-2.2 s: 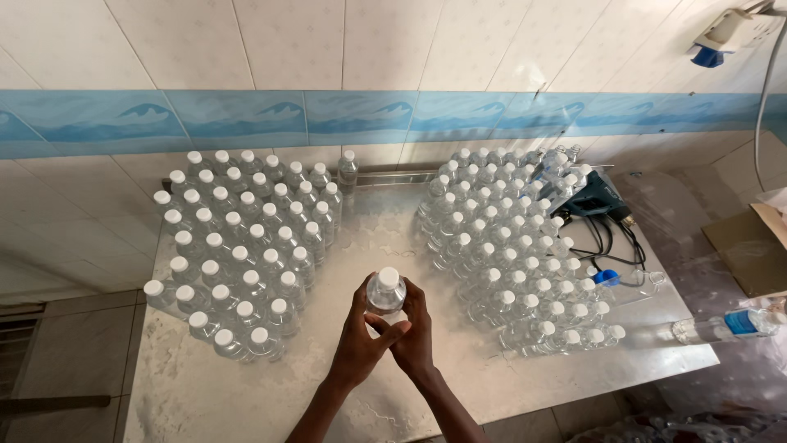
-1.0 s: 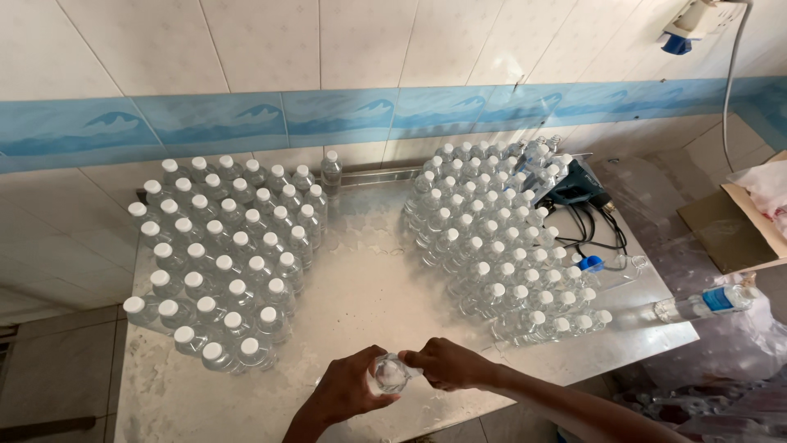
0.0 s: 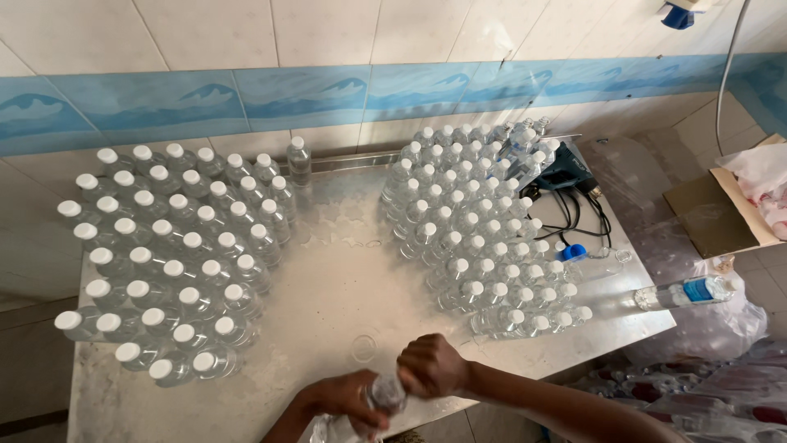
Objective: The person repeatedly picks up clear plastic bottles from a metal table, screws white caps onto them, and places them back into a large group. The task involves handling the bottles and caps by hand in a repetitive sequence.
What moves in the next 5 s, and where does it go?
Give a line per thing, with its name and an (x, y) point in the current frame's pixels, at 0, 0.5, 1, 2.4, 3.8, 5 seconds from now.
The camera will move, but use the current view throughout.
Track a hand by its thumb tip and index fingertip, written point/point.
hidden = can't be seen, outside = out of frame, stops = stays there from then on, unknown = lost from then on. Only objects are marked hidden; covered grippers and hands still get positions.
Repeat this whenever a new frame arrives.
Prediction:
small clear bottle with white cap: (369, 404) (383, 339) (423, 274) (429, 263) stops
small clear bottle with white cap: (283, 197) (283, 197) (283, 197) (355, 304) (340, 323) (339, 346)
left hand: (385, 428)/(390, 414) (386, 341)/(401, 325) (404, 316)/(382, 279) (322, 384)/(311, 359) (338, 371)/(329, 344) (331, 373)/(317, 354)
right hand: (398, 370)/(412, 374) (423, 332)/(436, 358) (418, 275)/(426, 268) (354, 308)/(356, 313) (339, 339)/(349, 322) (334, 351)/(335, 352)

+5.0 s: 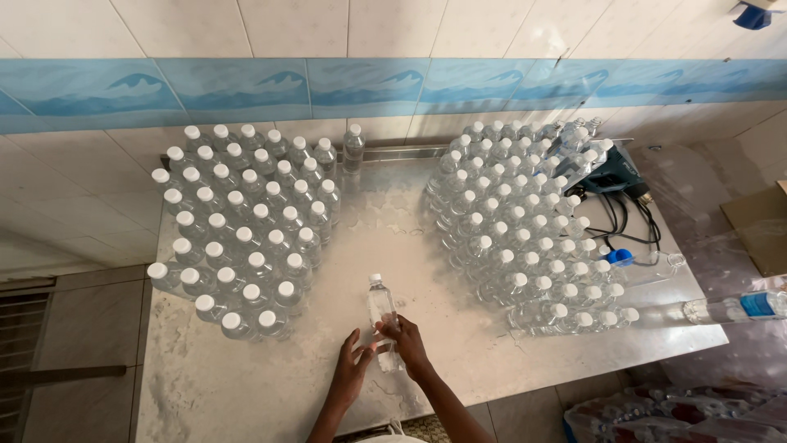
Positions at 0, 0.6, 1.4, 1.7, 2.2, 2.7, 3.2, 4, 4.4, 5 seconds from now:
small clear bottle with white cap: (384, 320) (362, 299) (391, 357) (396, 377) (408, 368) (395, 326) (449, 333) (465, 372) (471, 335) (467, 281)
left hand: (372, 346)/(358, 329) (391, 311)/(368, 289) (387, 378)/(396, 340) (390, 399)/(399, 375) (403, 391)/(412, 362) (394, 339)/(407, 314) (438, 356)/(441, 321) (467, 390)/(465, 353) (470, 346)/(456, 311) (369, 397)/(364, 363)
right hand: (378, 325)/(378, 326) (364, 344)/(377, 297) (421, 367)/(425, 342) (416, 380)/(436, 389) (425, 368)/(433, 354) (440, 313)/(445, 342) (473, 343)/(479, 330) (493, 359)/(498, 355) (480, 318)/(479, 314) (459, 269)/(469, 255)

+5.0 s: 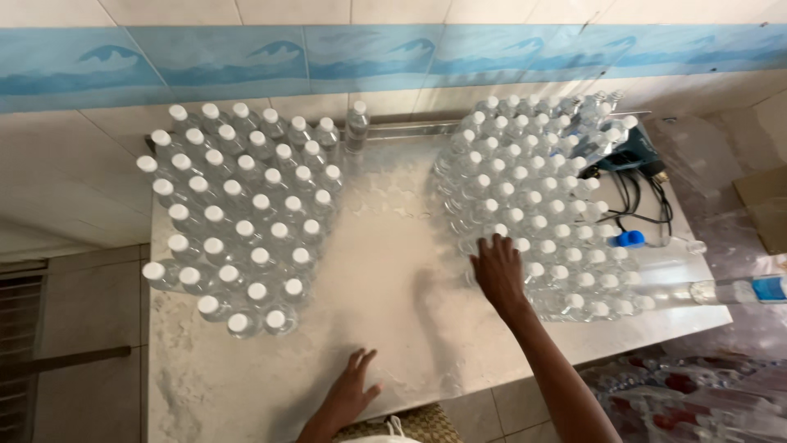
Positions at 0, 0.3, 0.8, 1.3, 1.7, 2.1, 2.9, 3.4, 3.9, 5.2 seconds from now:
small clear bottle with white cap: (357, 128) (357, 128) (381, 175) (396, 289) (392, 297) (396, 280) (382, 295) (388, 345) (390, 376) (419, 337)
left hand: (381, 386)/(375, 351) (368, 379)/(360, 350) (363, 377)/(367, 384) (371, 373)/(373, 354) (371, 366)/(373, 351) (376, 329)/(374, 311) (410, 318)/(389, 268) (401, 367)/(399, 337) (394, 404)/(404, 376) (415, 362)/(416, 340)
right hand: (473, 258)/(483, 244) (364, 186)/(385, 153) (365, 180)/(367, 174) (394, 273)/(386, 290) (386, 282)/(379, 298) (389, 279)/(387, 266) (371, 318)/(381, 292) (424, 345)/(397, 329) (410, 376)/(428, 355) (437, 340)/(440, 327)

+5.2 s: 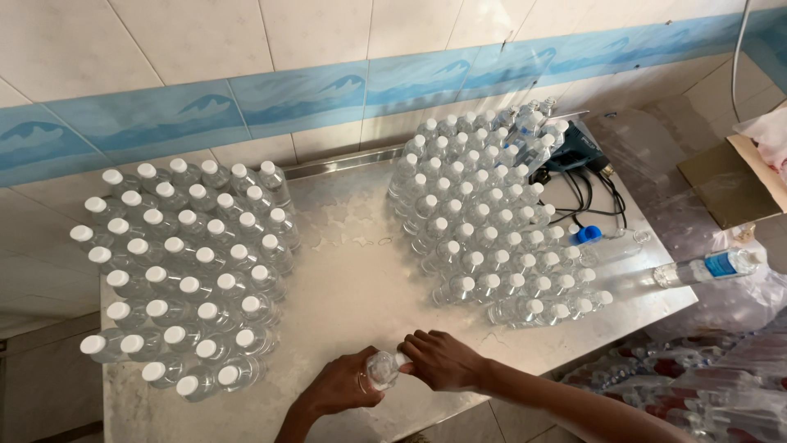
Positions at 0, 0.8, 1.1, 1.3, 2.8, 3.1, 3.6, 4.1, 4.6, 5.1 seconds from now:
small clear bottle with white cap: (376, 372) (384, 362) (357, 320) (355, 291) (399, 223) stops
small clear bottle with white cap: (284, 229) (284, 229) (284, 229) (284, 229) (319, 326) (336, 365) (328, 348) (323, 406) (397, 391) (475, 388)
left hand: (379, 397)/(379, 372) (395, 385)/(385, 353) (357, 326)/(374, 300) (375, 293)/(360, 265) (357, 363)/(310, 308) (361, 389)/(349, 348) (353, 357)/(334, 318) (317, 438)/(362, 403) (404, 423)/(419, 379) (451, 416)/(492, 401)
right hand: (399, 370)/(404, 355) (394, 325)/(423, 343) (401, 312)/(413, 319) (376, 269)/(382, 265) (314, 357)/(324, 317) (357, 360)/(360, 311) (342, 361)/(333, 328) (360, 379)/(335, 391) (432, 382)/(415, 357) (568, 353)/(556, 371)

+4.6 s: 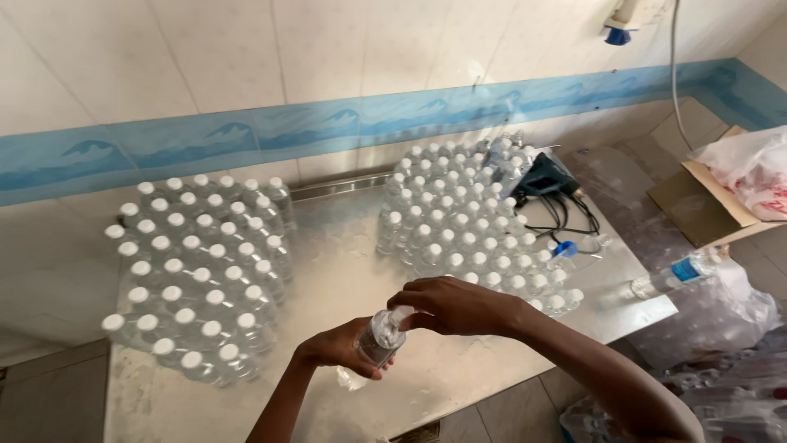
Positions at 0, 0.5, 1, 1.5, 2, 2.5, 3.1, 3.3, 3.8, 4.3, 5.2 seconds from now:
small clear bottle with white cap: (375, 343) (447, 360) (439, 330) (411, 300) (409, 294) (384, 296) (383, 292) (382, 290) (377, 318) (365, 323) (380, 346)
large clear uncapped bottle: (584, 253) (584, 253) (584, 253) (627, 216) (530, 227) (487, 240) (482, 236) (479, 242) (549, 316) (494, 326) (486, 334)
left hand: (382, 377)/(397, 345) (429, 385)/(469, 379) (470, 350)/(449, 316) (449, 308)/(412, 281) (448, 310)/(410, 281) (420, 312)/(385, 285) (418, 310)/(385, 282) (418, 307)/(383, 279) (400, 321)/(382, 301) (392, 336)/(370, 311) (394, 357)/(372, 320)
right hand: (402, 325)/(389, 311) (524, 314)/(511, 323) (569, 264)/(599, 251) (602, 217)/(653, 211) (501, 245)/(500, 200) (461, 259)/(446, 222) (462, 254)/(442, 218) (459, 271)/(449, 218) (520, 337)/(550, 294) (473, 339)/(502, 323) (379, 335)/(372, 319)

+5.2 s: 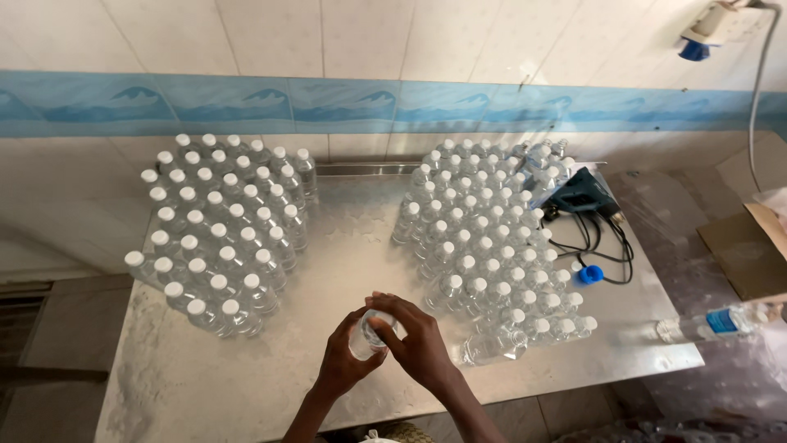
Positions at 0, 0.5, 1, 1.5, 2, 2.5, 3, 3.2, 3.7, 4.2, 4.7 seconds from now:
small clear bottle with white cap: (373, 333) (389, 341) (371, 340) (310, 332) (289, 329) (279, 366) (329, 326) (335, 317) (415, 247) (409, 247) (409, 247)
small clear bottle with white cap: (295, 229) (295, 229) (295, 229) (295, 229) (295, 229) (295, 229) (295, 229) (295, 229) (295, 229) (296, 226) (308, 283)
left hand: (385, 348)/(372, 307) (403, 349)/(379, 316) (392, 348)/(368, 326) (338, 351)/(322, 315) (309, 360)/(310, 326) (283, 405)/(299, 391) (342, 335)/(351, 314) (350, 341)/(356, 305) (332, 337)/(327, 312) (319, 385)/(317, 362) (299, 291)/(302, 273)
right hand: (372, 323)/(368, 305) (402, 317)/(381, 310) (383, 309)/(364, 317) (330, 305)/(369, 312) (320, 316)/(349, 327) (310, 375)/(335, 355) (375, 339)/(386, 337) (377, 298)/(374, 320) (420, 243)/(425, 241) (287, 241)/(298, 218) (302, 293)/(315, 281)

